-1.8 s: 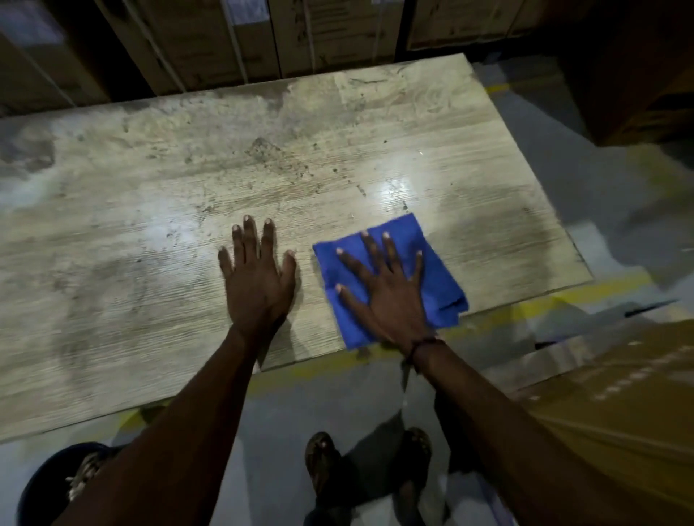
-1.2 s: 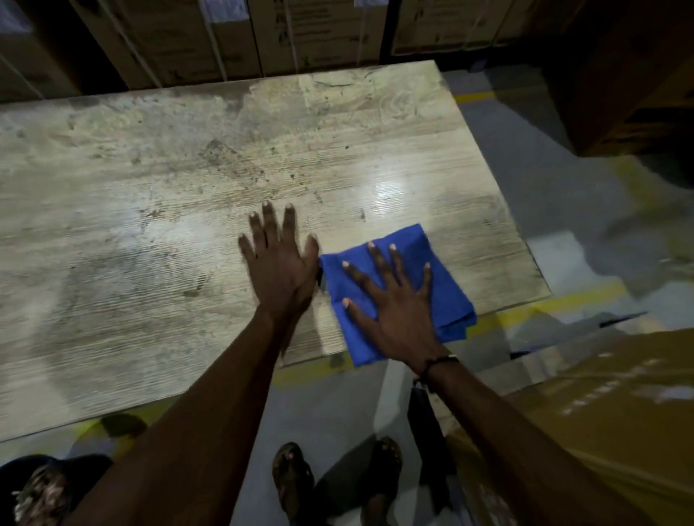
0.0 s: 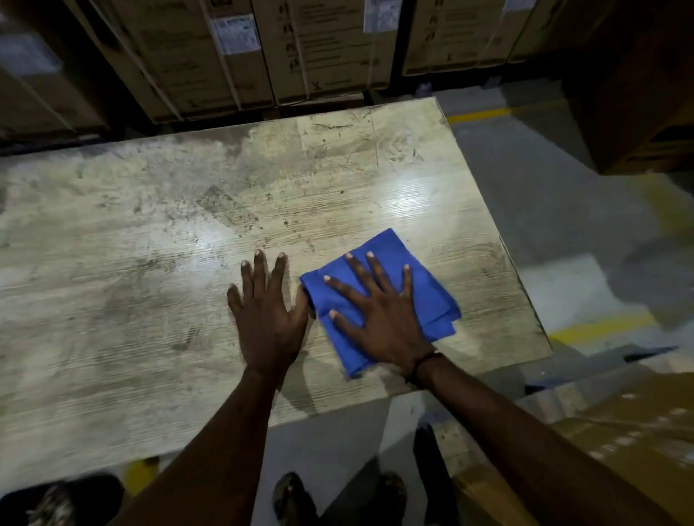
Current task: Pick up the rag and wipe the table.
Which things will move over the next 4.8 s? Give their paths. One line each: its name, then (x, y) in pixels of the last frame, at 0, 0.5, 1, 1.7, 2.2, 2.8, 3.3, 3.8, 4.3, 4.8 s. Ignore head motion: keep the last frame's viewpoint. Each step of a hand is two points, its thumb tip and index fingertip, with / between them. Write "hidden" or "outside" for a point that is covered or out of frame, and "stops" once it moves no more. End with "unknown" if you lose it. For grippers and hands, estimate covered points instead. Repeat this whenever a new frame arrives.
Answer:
folded blue rag: (380, 303) (364, 275) (370, 232) (370, 182) (337, 148) (341, 147) (354, 183) (352, 229) (359, 271) (428, 310)
left hand: (299, 287)/(277, 256) (301, 288)/(279, 256) (300, 275)/(280, 242) (274, 192)/(255, 169) (274, 191)/(254, 166) (275, 191)/(255, 167) (274, 191)/(255, 167) (274, 192)/(255, 169) (275, 193)/(256, 170) (338, 293)/(314, 257)
right hand: (336, 313)/(335, 275) (319, 287)/(319, 250) (327, 239)/(331, 207) (334, 189)/(336, 160) (301, 157)/(300, 131) (305, 154)/(306, 130) (318, 192)/(318, 162) (312, 245)/(309, 210) (319, 283)/(318, 245) (383, 314)/(388, 273)

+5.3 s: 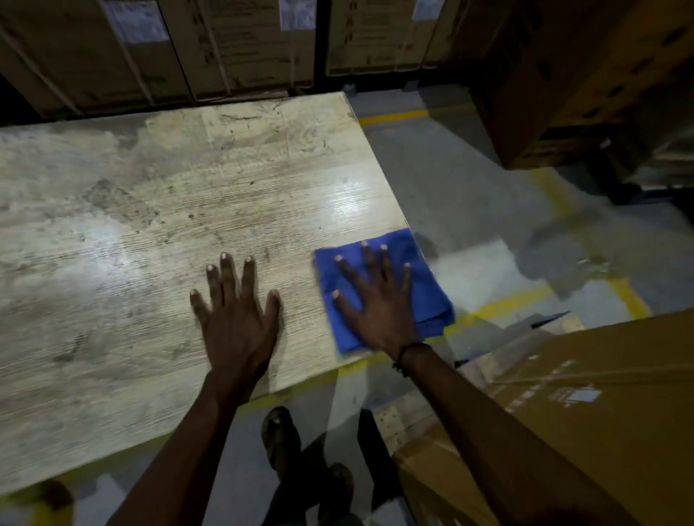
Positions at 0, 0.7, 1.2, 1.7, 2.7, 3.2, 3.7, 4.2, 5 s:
folded blue rag: (382, 292) (347, 241) (312, 190) (310, 133) (308, 184) (335, 272) (329, 319) (261, 342) (300, 261)
left hand: (270, 293)/(244, 262) (247, 192)/(227, 169) (230, 142)/(212, 124) (226, 144)/(210, 123) (220, 147)/(211, 129) (217, 247)/(207, 217) (212, 268)/(201, 238) (140, 342)/(119, 303) (111, 281)/(92, 247)
right hand: (338, 294)/(347, 258) (308, 249)/(306, 215) (276, 199)/(273, 168) (277, 138)/(276, 113) (275, 194)/(271, 164) (295, 278)/(297, 242) (285, 332)/(287, 290) (210, 357)/(217, 310) (249, 255)/(271, 222)

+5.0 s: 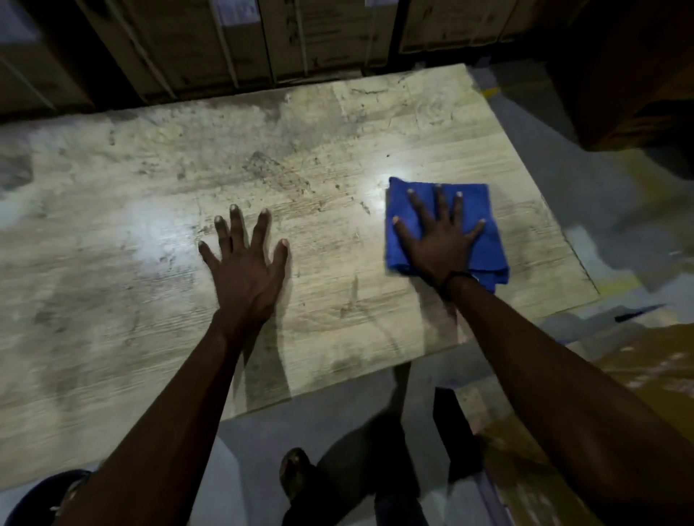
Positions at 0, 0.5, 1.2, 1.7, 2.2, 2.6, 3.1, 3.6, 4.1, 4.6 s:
folded blue rag: (445, 232) (429, 181) (402, 118) (396, 113) (386, 108) (372, 133) (376, 173) (368, 232) (360, 262) (335, 284)
left hand: (282, 244)/(261, 213) (278, 165)/(259, 143) (278, 165)/(257, 141) (277, 163)/(256, 138) (278, 164)/(258, 138) (277, 165)/(258, 139) (277, 165)/(257, 141) (278, 165)/(260, 143) (270, 210)/(255, 184) (203, 329)/(183, 290)
right hand: (395, 225)/(412, 194) (383, 179)/(395, 150) (361, 110)/(378, 90) (357, 100)/(376, 83) (345, 104)/(359, 82) (332, 142)/(338, 113) (336, 183)/(340, 151) (322, 242)/(327, 206) (312, 267)/(323, 227) (283, 284)/(305, 245)

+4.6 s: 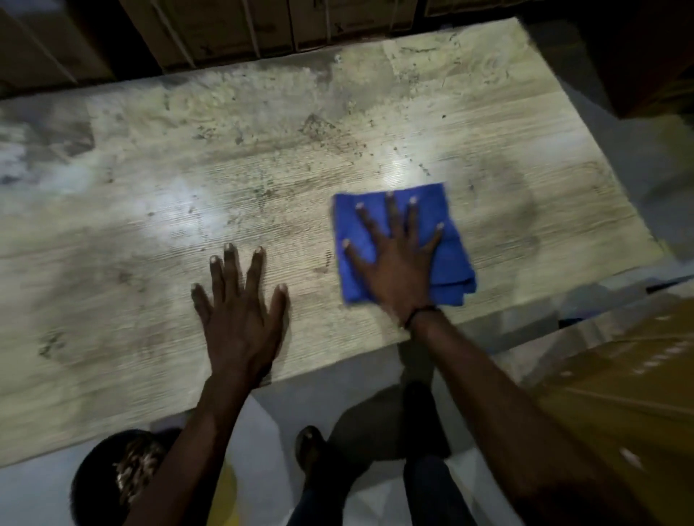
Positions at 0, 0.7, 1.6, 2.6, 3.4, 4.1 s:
folded blue rag: (401, 245) (326, 284) (312, 118) (309, 87) (317, 159) (353, 139)
left hand: (278, 289)/(255, 252) (224, 217)/(203, 189) (203, 156)/(184, 130) stops
right hand: (351, 245)/(369, 207) (273, 295)/(283, 250) (266, 113)/(285, 88) (263, 82)/(281, 59) (271, 168)/(281, 132) (306, 137)/(326, 109)

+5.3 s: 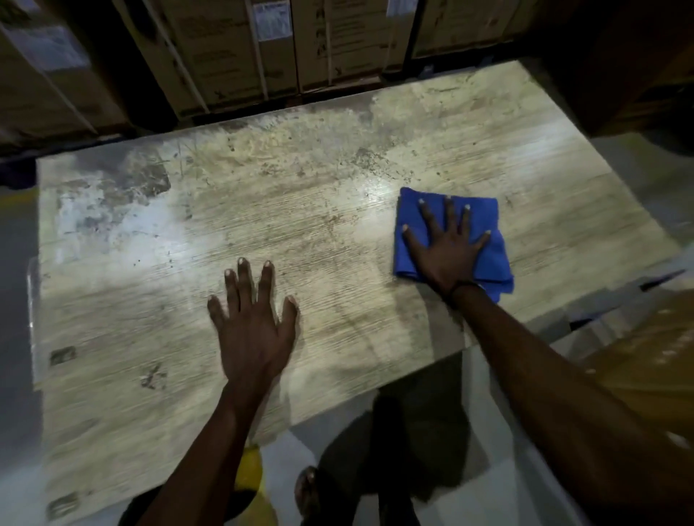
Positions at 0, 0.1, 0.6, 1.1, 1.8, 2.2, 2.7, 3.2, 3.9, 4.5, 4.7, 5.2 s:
folded blue rag: (452, 241) (417, 274) (458, 269) (419, 293) (300, 326) (268, 330) (253, 289) (260, 221) (244, 165) (210, 160) (174, 168) (183, 208)
left hand: (287, 299)/(263, 264) (287, 299)/(262, 266) (289, 300)/(263, 266) (219, 392)/(193, 350) (139, 375)/(110, 339) (133, 340)/(110, 303) (119, 269)/(96, 239) (114, 220)/(96, 195) stops
right hand: (405, 232)/(423, 205) (368, 274)/(385, 237) (411, 259)/(429, 230) (370, 295)/(384, 257) (243, 326)/(268, 283) (215, 334)/(232, 289) (204, 295)/(219, 255) (214, 225)/(227, 192) (196, 153)/(221, 132) (162, 158)/(182, 132) (129, 183)/(136, 153) (137, 224)/(143, 187)

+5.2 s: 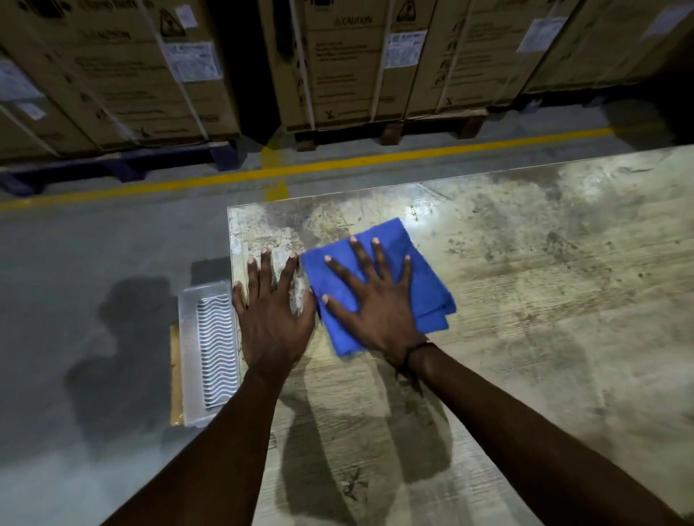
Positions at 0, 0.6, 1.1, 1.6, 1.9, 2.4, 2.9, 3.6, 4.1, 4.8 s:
folded blue rag: (377, 286) (406, 335) (388, 348) (386, 336) outside (345, 525) (354, 401) (309, 293) (286, 248) (311, 222)
left hand: (306, 291)/(288, 256) (308, 292)/(290, 257) (306, 291)/(292, 259) (273, 369)/(252, 333) (259, 457)/(244, 416) outside outside/(270, 470) (274, 347)/(246, 315) (287, 345)/(254, 310) (288, 345)/(254, 308)
right hand: (330, 298)/(336, 257) (354, 345)/(361, 301) (334, 356)/(345, 310) (330, 337)/(349, 297) outside/(298, 500) outside/(292, 480) (295, 417)/(305, 365) (267, 321)/(255, 285) (258, 279)/(236, 248) (266, 230)/(261, 196)

